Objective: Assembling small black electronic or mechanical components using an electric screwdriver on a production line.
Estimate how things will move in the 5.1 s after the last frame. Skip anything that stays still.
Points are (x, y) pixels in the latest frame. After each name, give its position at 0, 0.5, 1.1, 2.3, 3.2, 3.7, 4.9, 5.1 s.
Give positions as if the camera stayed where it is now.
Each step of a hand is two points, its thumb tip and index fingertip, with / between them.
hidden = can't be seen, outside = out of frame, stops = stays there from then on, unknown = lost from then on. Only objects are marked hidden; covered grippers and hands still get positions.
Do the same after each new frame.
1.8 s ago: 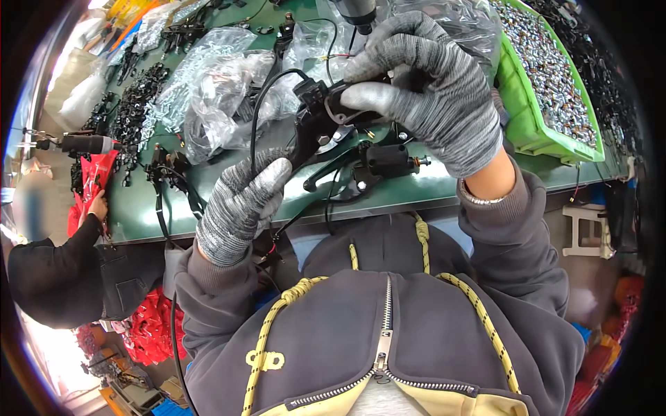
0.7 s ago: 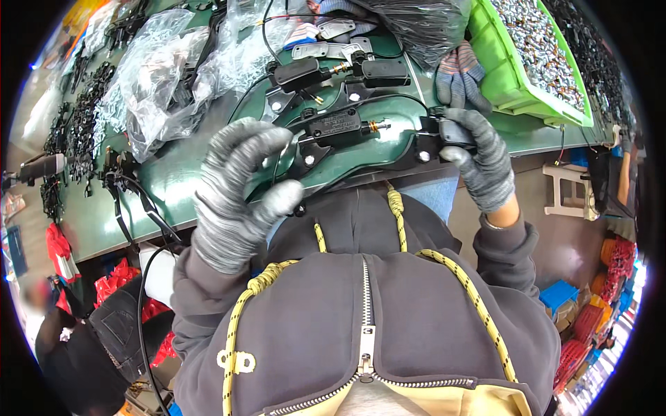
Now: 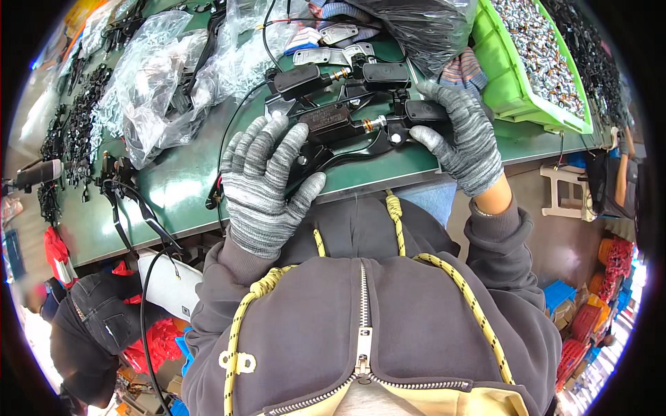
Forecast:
black reservoir lid with printed text: hidden hidden hidden (433, 106) (481, 96) hidden (429, 111) (429, 111)
left hand: (316, 178)/(304, 129) (314, 172)/(308, 130) (325, 170)/(318, 125) (404, 101)/(401, 73) (419, 128)/(402, 101) (386, 138)/(385, 101) (296, 112)/(288, 82) (324, 103)/(322, 70)
right hand: (413, 132)/(423, 90) (415, 133)/(419, 94) (346, 32)/(344, 26) (440, 146)/(449, 76) (475, 97)/(452, 58) (416, 109)/(414, 91) (375, 46)/(363, 42) (391, 57)/(375, 47)

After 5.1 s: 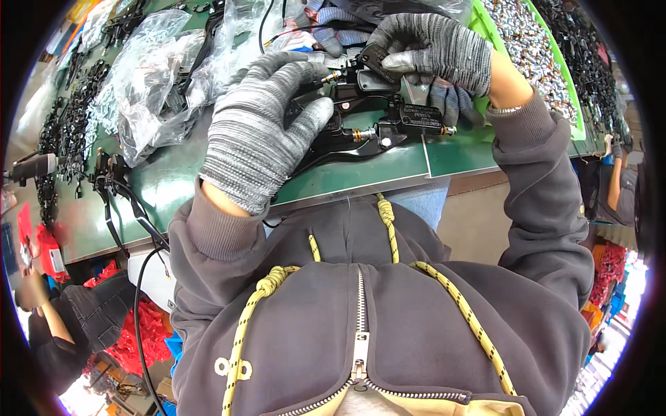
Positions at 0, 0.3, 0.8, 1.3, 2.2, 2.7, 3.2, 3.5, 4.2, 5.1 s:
black reservoir lid with printed text: (380, 62) (381, 69) (380, 76) stops
black reservoir lid with printed text: hidden hidden hidden hidden (294, 70) (230, 30) (301, 74) (301, 79) hidden hidden
left hand: (317, 107)/(317, 74) (325, 112)/(327, 80) (310, 109)/(310, 80) (274, 119)/(265, 90) (278, 99)/(271, 68) (232, 62)/(229, 56) (287, 105)/(266, 80) (288, 105)/(266, 75) (305, 90)/(292, 77) (301, 95)/(295, 77)
right hand: (385, 63)/(370, 53) (382, 66)/(373, 59) (366, 47)/(361, 36) (323, 49)/(317, 40) (305, 61)/(305, 58) (233, 44)/(225, 35) (290, 69)/(288, 59) (299, 74)/(311, 63) (261, 42)/(261, 37) (265, 54)/(254, 49)

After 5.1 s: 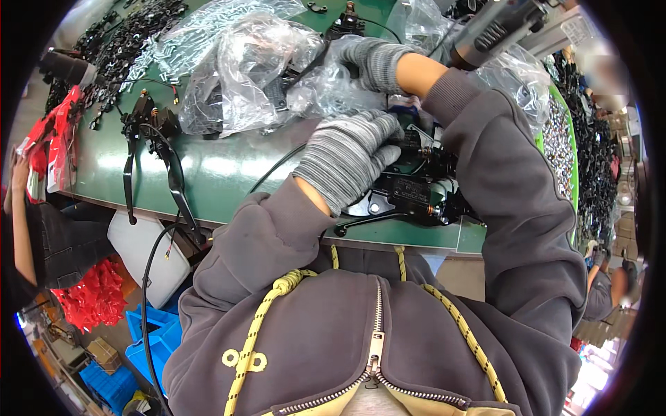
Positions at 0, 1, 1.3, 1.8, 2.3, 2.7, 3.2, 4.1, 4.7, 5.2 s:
left hand: (393, 151)/(394, 132) (389, 150)/(388, 131) (389, 151)/(388, 131) (390, 150)/(388, 131) (387, 151)/(384, 130) (391, 150)/(389, 124) (392, 158)/(389, 116) (389, 157)/(377, 120) stops
right hand: (352, 84)/(343, 74) (414, 130)/(413, 115) (416, 140)/(415, 123) (415, 132)/(412, 120) (384, 92)/(376, 71) (358, 70)/(354, 61) (371, 77)/(364, 67) (384, 145)/(385, 135) (376, 139)/(379, 129) (379, 103)/(379, 92)

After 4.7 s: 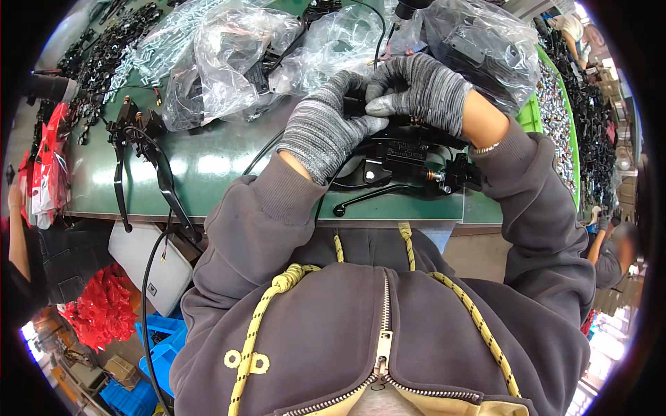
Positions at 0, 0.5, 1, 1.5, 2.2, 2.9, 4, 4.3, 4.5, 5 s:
left hand: (381, 127)/(367, 96) (378, 125)/(364, 97) (352, 143)/(349, 104) (376, 176)/(379, 143) (364, 122)/(370, 106) (367, 122)/(371, 103) (317, 95)/(357, 111) (337, 102)/(369, 124) (371, 128)/(380, 137) (396, 172)/(394, 141)
right hand: (368, 113)/(369, 104) (366, 75)/(365, 65) (328, 59)/(316, 57) (327, 59)/(316, 52) (325, 60)/(316, 52) (331, 58)/(320, 56) (361, 122)/(356, 109) (386, 120)/(385, 109) (418, 140)/(417, 127) (414, 153)/(418, 140)

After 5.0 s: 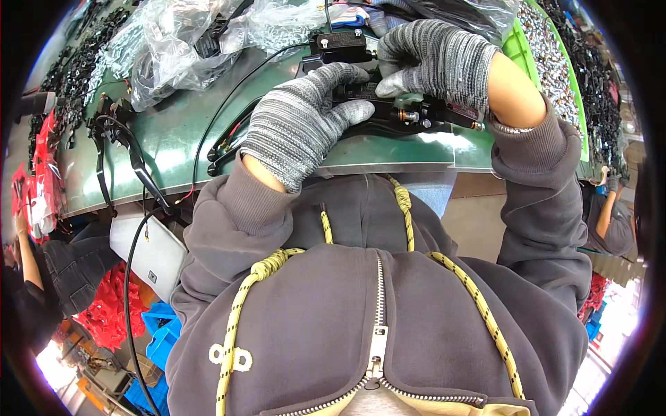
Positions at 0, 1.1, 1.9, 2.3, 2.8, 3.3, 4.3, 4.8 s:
handful of small silver screws: hidden hidden (273, 77) (288, 92) hidden hidden hidden hidden
left hand: (365, 112)/(359, 81) (366, 116)/(360, 89) (265, 64)/(275, 22) (324, 89)/(312, 40) (351, 113)/(339, 75) (363, 119)/(344, 84) (367, 125)/(342, 96) (361, 121)/(339, 93)
right hand: (384, 90)/(387, 78) (385, 91)/(388, 81) (318, 67)/(308, 45) (304, 86)/(298, 67) (369, 83)/(359, 68) (364, 90)/(361, 80) (364, 92)/(366, 74) (356, 93)/(352, 71)

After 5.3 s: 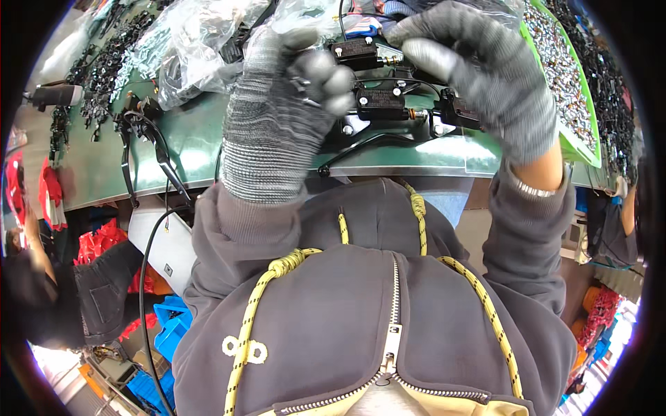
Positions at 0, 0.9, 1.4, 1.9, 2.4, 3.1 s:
handful of small silver screws: (304, 89) (429, 97) (430, 123) (430, 147) (442, 139) (422, 154)
left hand: (261, 43)/(324, 34) (396, 47)/(450, 54) (427, 54)/(460, 57) (431, 110)/(463, 122) (419, 84)/(469, 105) (409, 88)/(453, 122)
right hand: (406, 59)/(398, 43) (440, 123)/(447, 99) (492, 93)/(488, 83) (471, 111)/(469, 99) (465, 130)/(466, 107) (483, 106)/(481, 87)

